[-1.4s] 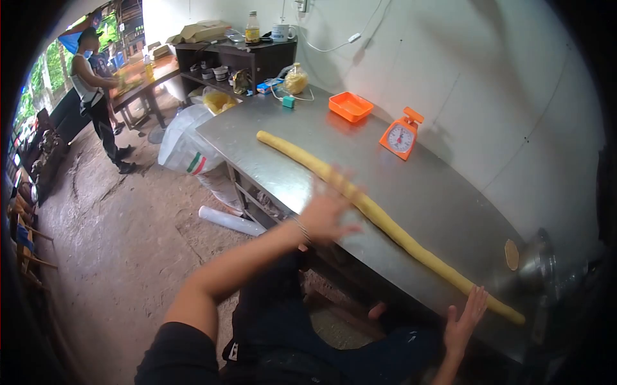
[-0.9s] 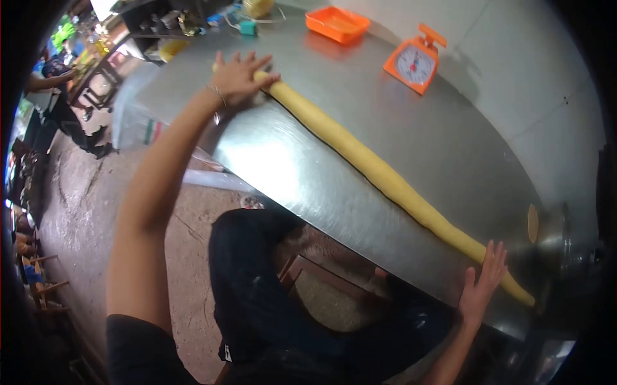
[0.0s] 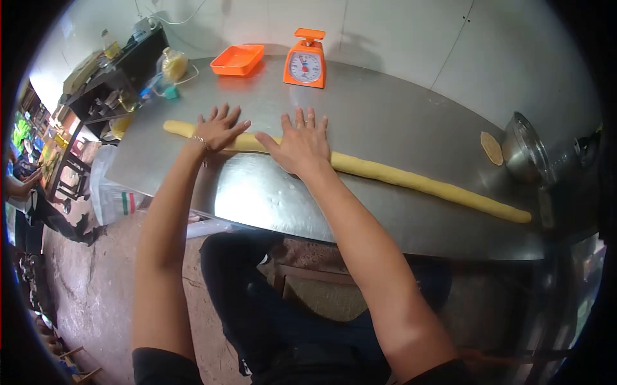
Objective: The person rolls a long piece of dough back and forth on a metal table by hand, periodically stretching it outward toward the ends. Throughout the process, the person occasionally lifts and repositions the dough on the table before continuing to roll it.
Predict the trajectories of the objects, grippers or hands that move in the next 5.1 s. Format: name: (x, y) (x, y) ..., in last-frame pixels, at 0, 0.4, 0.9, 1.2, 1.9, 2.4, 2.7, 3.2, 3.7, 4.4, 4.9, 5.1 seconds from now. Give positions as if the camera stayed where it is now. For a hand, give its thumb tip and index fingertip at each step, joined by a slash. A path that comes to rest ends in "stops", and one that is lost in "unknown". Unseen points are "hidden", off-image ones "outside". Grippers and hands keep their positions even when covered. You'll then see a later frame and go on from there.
long yellow dough rope: (337, 162) (347, 188) (304, 187) (306, 156) (323, 182) (332, 184) (328, 151) (339, 160) (338, 183) (311, 140) (325, 188) (319, 186)
left hand: (243, 126)/(238, 109) (219, 211)/(206, 165) (204, 168)/(191, 138) (218, 114)/(217, 95) (186, 183)/(179, 147) (262, 187)/(242, 141) (266, 109)/(253, 84) (241, 136)/(229, 115) unknown
right hand: (259, 135)/(289, 109) (253, 231)/(283, 175) (185, 185)/(206, 141) (208, 117)/(238, 87) (195, 240)/(203, 188) (243, 210)/(273, 156) (266, 124)/(299, 97) (268, 154)/(302, 127) (262, 220)/(296, 167) (289, 136)/(322, 113) (278, 252)/(306, 197) (224, 249)/(238, 188)

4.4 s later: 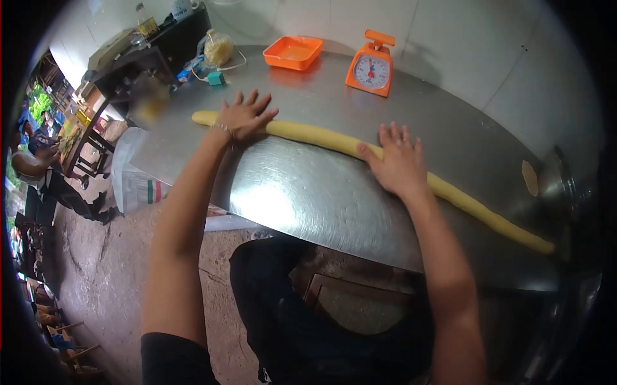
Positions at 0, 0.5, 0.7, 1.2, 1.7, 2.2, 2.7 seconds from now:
long yellow dough rope: (376, 153) (398, 212) (387, 208) (368, 175) (405, 193) (440, 220) (439, 178)
left hand: (274, 118)/(266, 97) (229, 221)/(214, 169) (209, 194)/(196, 156) (235, 106)/(226, 88) (214, 131)/(215, 109) (366, 263)/(371, 201) (413, 147)/(396, 106)
right hand: (358, 148)/(390, 126) (348, 279)/(382, 222) (288, 274)/(311, 205) (287, 139)/(317, 110) (260, 200)/(292, 150) (465, 235)/(482, 197) (479, 184)/(492, 164)

